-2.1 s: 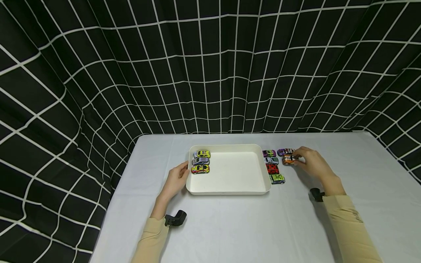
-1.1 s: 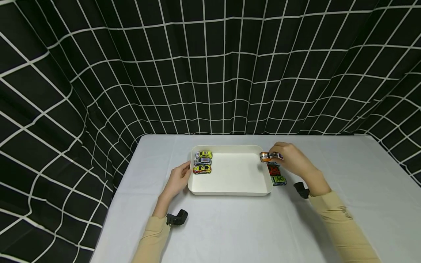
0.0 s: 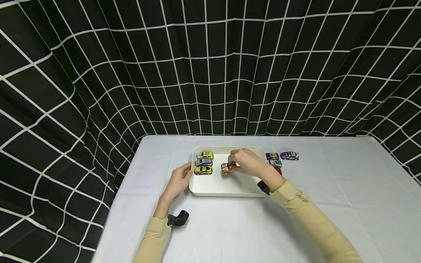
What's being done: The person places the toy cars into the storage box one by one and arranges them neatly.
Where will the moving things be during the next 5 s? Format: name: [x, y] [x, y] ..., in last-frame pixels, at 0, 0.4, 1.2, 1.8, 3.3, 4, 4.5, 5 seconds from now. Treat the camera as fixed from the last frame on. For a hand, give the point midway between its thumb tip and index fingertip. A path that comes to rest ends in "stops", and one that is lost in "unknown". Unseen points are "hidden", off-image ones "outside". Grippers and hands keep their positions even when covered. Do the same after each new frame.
orange and white toy car: [230, 168] [220, 173] [208, 178] [203, 180] stops
right hand: [235, 169] [225, 174] [212, 179] [208, 180] [238, 163] [280, 154] [294, 154] [296, 154]

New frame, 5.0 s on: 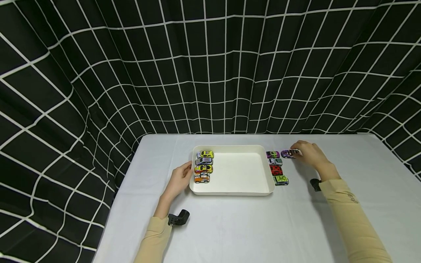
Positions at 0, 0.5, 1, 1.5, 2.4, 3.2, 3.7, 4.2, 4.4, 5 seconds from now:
purple and white toy car: [290, 153] [290, 154] [290, 154] [292, 153] [273, 153] [247, 163] [230, 171] [215, 179] [211, 180] [204, 184]
right hand: [297, 153] [297, 152] [297, 153] [300, 153] [281, 155] [254, 165] [240, 172] [225, 180] [220, 181] [211, 186]

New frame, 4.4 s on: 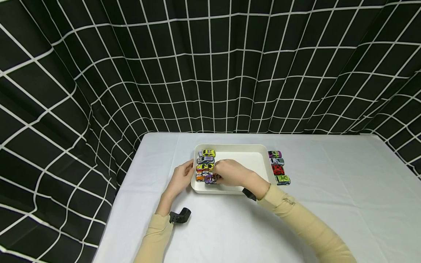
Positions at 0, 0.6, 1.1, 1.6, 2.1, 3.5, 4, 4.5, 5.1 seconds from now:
purple and white toy car: [213, 179] [206, 183] stops
right hand: [222, 180] [213, 184] [211, 187] [210, 187] [213, 183] [287, 175] [289, 180] [289, 180] [294, 178]

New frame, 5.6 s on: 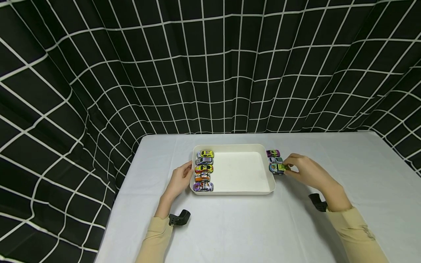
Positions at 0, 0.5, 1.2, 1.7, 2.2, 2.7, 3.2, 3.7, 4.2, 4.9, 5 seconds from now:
lime green toy car: [278, 168] [267, 162] [249, 159] [239, 158] [231, 157] [228, 156] stops
right hand: [288, 170] [276, 164] [258, 160] [248, 159] [240, 158] [237, 158] [233, 156] [232, 155] [233, 154] [244, 151] [247, 151]

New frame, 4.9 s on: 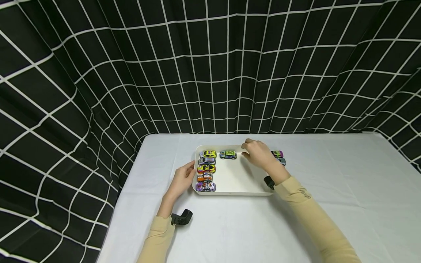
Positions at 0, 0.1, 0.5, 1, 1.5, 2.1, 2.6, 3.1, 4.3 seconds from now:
red toy car: [280, 170] [280, 170] [280, 170] [280, 170] [280, 170] [279, 170] [280, 169] [281, 161] [250, 156]
right hand: [247, 151] [250, 151] [265, 156] [279, 163] [283, 168] [282, 170] [285, 169] [287, 161] [255, 156]

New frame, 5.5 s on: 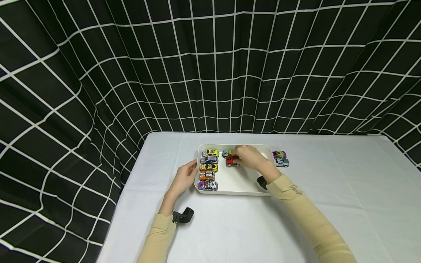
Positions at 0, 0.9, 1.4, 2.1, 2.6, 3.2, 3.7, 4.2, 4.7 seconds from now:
right hand: [238, 162] [234, 162] [234, 162] [253, 153] [277, 154] [286, 160] [286, 162] [286, 162] [290, 161]

